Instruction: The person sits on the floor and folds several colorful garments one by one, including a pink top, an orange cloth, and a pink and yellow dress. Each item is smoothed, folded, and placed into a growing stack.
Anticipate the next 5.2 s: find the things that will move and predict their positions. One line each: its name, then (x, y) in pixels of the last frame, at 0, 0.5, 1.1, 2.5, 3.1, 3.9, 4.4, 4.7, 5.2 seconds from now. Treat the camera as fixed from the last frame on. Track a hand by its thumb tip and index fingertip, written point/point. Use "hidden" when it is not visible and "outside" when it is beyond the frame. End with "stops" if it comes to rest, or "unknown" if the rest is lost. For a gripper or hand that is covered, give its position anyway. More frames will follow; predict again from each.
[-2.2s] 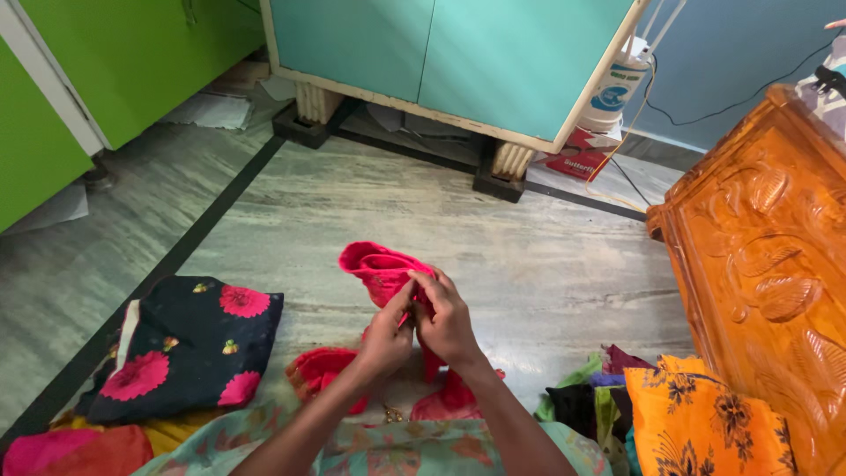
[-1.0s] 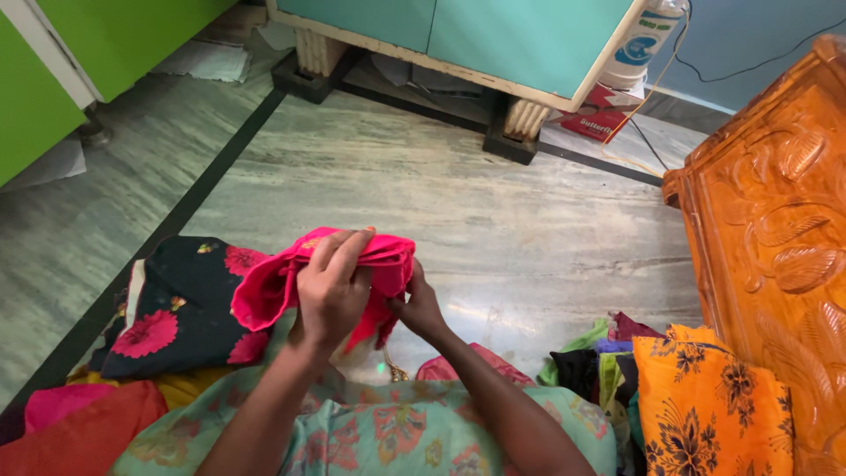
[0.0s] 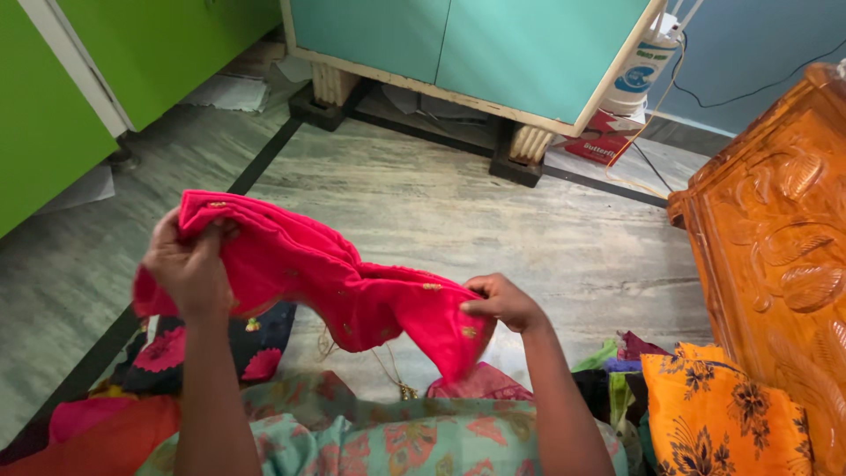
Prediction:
pink blouse with gold embroidery: (337, 284) (476, 305) (407, 307) (399, 354) (436, 330) (484, 308) (496, 292) (493, 313) (470, 251)
left hand: (216, 214)/(201, 202) (410, 312)/(397, 254) (396, 292)/(404, 277) (434, 325)/(428, 310) (426, 350)/(435, 323) (397, 309)/(416, 298) (372, 270)/(376, 258) (346, 285)/(346, 260) (375, 232)/(381, 219)
right hand: (463, 307)/(460, 305) (525, 255)/(512, 245) (502, 258)/(467, 245) (434, 329)/(441, 308) (496, 293)/(504, 283) (605, 260)/(618, 256) (663, 269)/(678, 265) (705, 294)/(723, 296) (601, 236)/(624, 220)

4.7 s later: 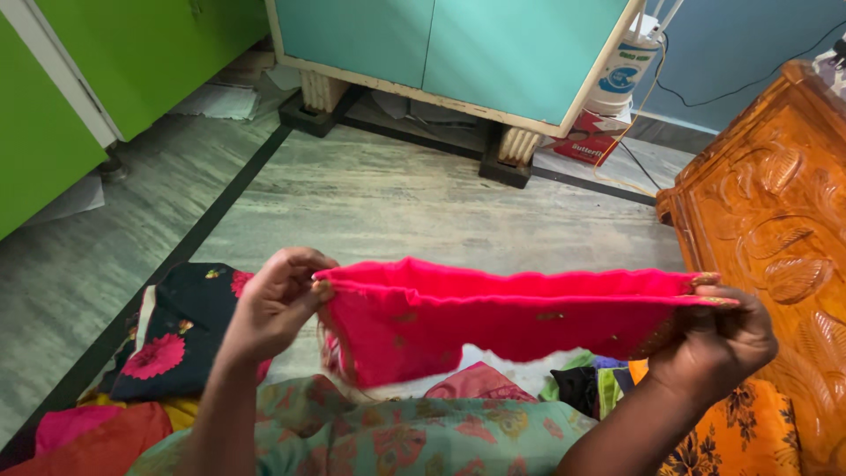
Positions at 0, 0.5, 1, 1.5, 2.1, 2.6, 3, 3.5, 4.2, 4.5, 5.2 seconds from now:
pink blouse with gold embroidery: (476, 315) (455, 252) (410, 306) (405, 317) (387, 310) (394, 306) (379, 335) (375, 346) (364, 332) (336, 304) (43, 254)
left hand: (327, 291)/(327, 266) (359, 237)/(364, 223) (364, 355)/(371, 348) (355, 381)/(360, 374) (356, 387)/(359, 379) (350, 374)/(352, 366) (353, 342)/(353, 321) (368, 349)/(349, 352) (347, 315)/(354, 309) (314, 287)/(310, 278) (13, 227)/outside
right hand: (685, 289)/(703, 291) (586, 234)/(608, 217) (505, 334)/(496, 322) (492, 331)/(482, 321) (394, 287)/(381, 268) (386, 381)/(369, 334) (387, 373)/(366, 357) (382, 348)/(369, 343) (371, 328)/(358, 329) (403, 308)/(416, 288) (407, 317)/(414, 282)

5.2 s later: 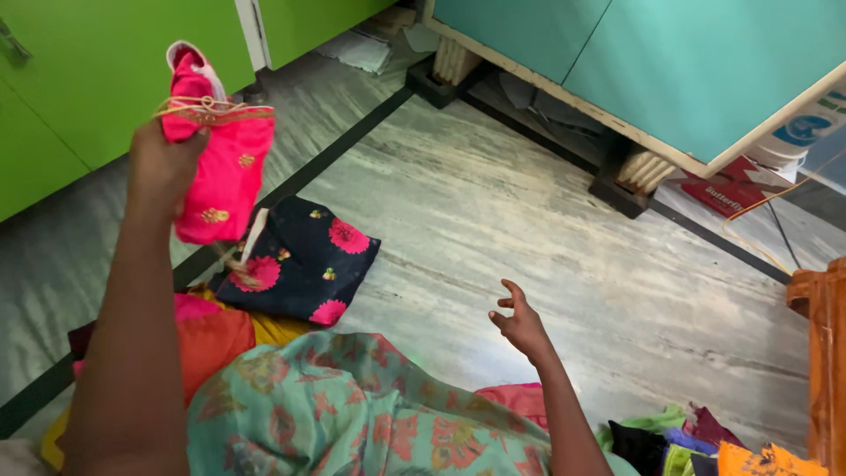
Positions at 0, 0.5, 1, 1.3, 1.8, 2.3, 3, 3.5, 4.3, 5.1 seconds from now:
pink blouse with gold embroidery: (222, 159) (405, 213) (596, 388) (456, 364) (426, 299) (348, 208) (281, 205) (375, 243) (429, 322) (483, 291)
left hand: (209, 129)/(200, 112) (382, 180)/(389, 159) (595, 340)/(598, 344) (487, 354)/(491, 351) (429, 271)/(433, 269) (335, 171)/(343, 169) (246, 161)/(248, 158) (359, 206)/(364, 207) (439, 304)/(447, 292) (474, 274)/(492, 261)
right hand: (491, 314)/(506, 282) (471, 330)/(468, 308) (541, 343)/(526, 329) (540, 289)/(532, 290) (685, 309)/(677, 307) (613, 328)/(616, 328) (589, 304)/(564, 310) (573, 302)/(513, 288) (483, 385)/(473, 364) (515, 308)/(508, 305)

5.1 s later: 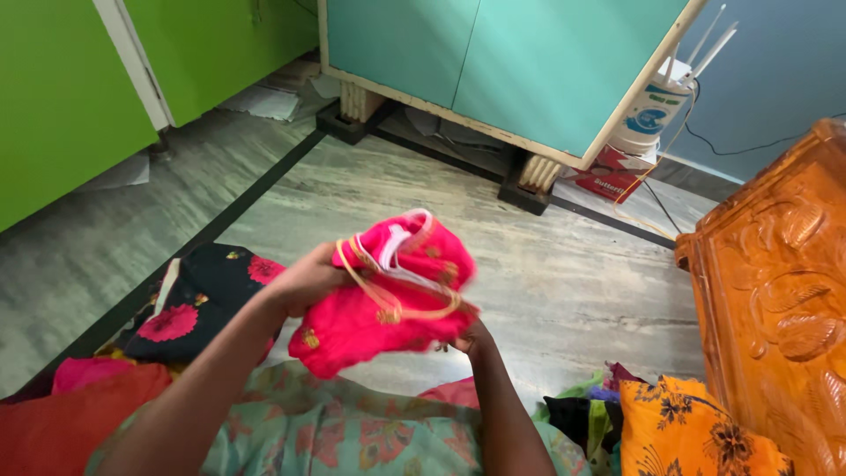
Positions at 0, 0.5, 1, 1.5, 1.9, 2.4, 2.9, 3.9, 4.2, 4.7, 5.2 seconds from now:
pink blouse with gold embroidery: (390, 294) (307, 293) (370, 304) (364, 300) (301, 286) (212, 282) (207, 289) (222, 312) stops
left hand: (365, 275)/(382, 261) (301, 259)/(303, 260) (384, 319)/(373, 303) (405, 360)/(409, 318) (300, 291)/(293, 264) (145, 273)/(114, 259) (161, 271)/(141, 254) (244, 358)/(224, 309) (276, 352)/(261, 306) (318, 409)/(324, 377) (334, 415)/(329, 393)
right hand: (432, 308)/(426, 307) (417, 333)/(407, 321) (393, 332)/(385, 317) (387, 321)/(388, 304) (335, 282)/(332, 270) (256, 282)/(245, 280) (242, 298)/(233, 296) (401, 359)/(401, 340) (436, 384)/(431, 362) (422, 398)/(420, 382) (412, 419)/(413, 412)

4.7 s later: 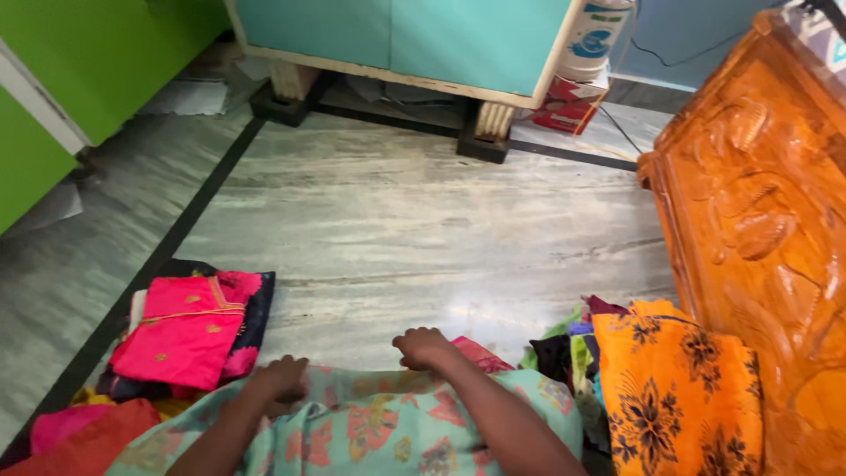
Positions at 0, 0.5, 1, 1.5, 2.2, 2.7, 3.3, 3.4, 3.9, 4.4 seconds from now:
left hand: (305, 397)/(307, 365) (322, 399)/(314, 379) (301, 380)/(298, 376) (293, 370)/(293, 368) (284, 368)/(289, 368) (281, 368)/(284, 366) (297, 368)/(295, 364) (303, 369)/(299, 363) (312, 372)/(307, 347) outside
right hand: (405, 364)/(401, 349) (400, 384)/(401, 378) (389, 380)/(401, 375) (399, 382)/(405, 378) (399, 387)/(410, 382) (395, 395)/(409, 389) (388, 393)/(407, 389) (386, 392)/(405, 388) (397, 376)/(397, 369) (399, 379)/(392, 367)

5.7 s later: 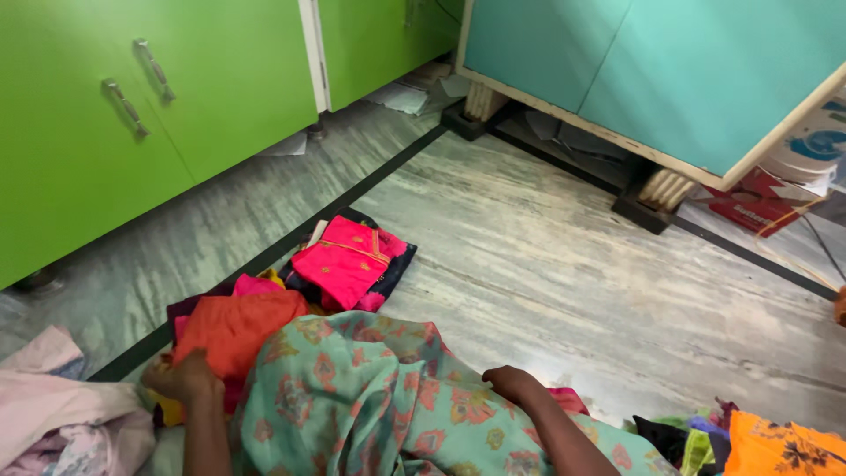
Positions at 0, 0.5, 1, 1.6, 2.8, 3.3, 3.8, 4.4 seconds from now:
orange-red blouse with blue trim: (231, 333) (363, 242) (490, 313) (489, 308) (475, 306) (495, 303) (497, 313) (497, 311)
left hand: (195, 339)/(156, 348) (361, 221)/(331, 192) (505, 272)/(491, 247) (462, 259)/(493, 271) (460, 268)/(482, 271) (455, 283)/(471, 271) (436, 305)/(418, 278) (453, 343)/(466, 330)
right hand: (490, 389)/(484, 379) (482, 351)/(479, 325) (490, 298)/(509, 261) (534, 296)/(524, 285) (507, 308)/(516, 278) (574, 301)/(579, 282) (570, 343)/(591, 331) (545, 351)/(544, 336)

